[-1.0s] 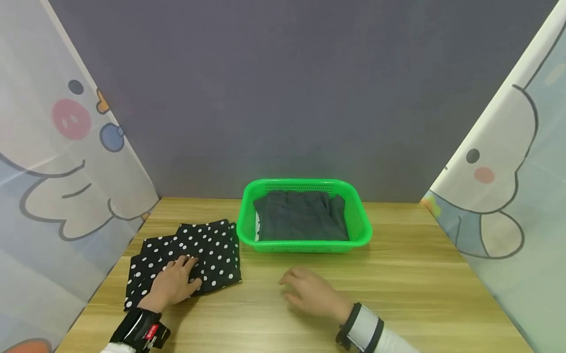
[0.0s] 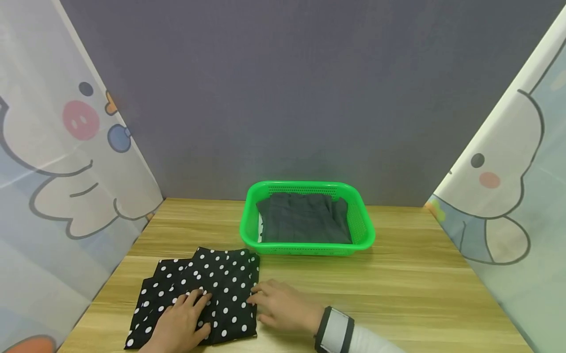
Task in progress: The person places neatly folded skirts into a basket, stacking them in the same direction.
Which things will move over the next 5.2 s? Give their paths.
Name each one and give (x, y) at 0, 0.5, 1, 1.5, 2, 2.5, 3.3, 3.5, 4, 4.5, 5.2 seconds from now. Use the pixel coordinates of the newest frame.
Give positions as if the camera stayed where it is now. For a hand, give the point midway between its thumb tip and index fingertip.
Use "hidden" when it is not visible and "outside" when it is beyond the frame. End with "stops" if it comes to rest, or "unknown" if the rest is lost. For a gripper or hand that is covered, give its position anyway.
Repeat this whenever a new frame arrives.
folded black polka-dot skirt: (198, 297) (214, 303) (238, 303) (267, 303) (287, 305) (304, 306) stops
left hand: (205, 320) (221, 328) (230, 324) (238, 324) (259, 327) (278, 326) (275, 316) (271, 311) (261, 305) (256, 305) (260, 308)
right hand: (249, 317) (260, 324) (284, 321) (313, 320) (333, 321) (350, 323) (348, 316) (347, 313) (358, 304) (358, 309) (359, 314)

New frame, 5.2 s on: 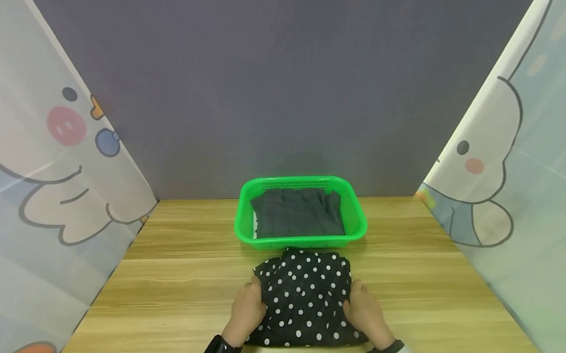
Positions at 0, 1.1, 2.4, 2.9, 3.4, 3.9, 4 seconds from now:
folded black polka-dot skirt: (303, 299) (306, 300) (302, 228) (305, 208) (303, 203) (302, 209) (301, 209)
left hand: (256, 303) (254, 315) (254, 232) (259, 209) (263, 201) stops
right hand: (353, 303) (362, 312) (352, 230) (349, 206) (342, 197) (338, 196) (337, 195)

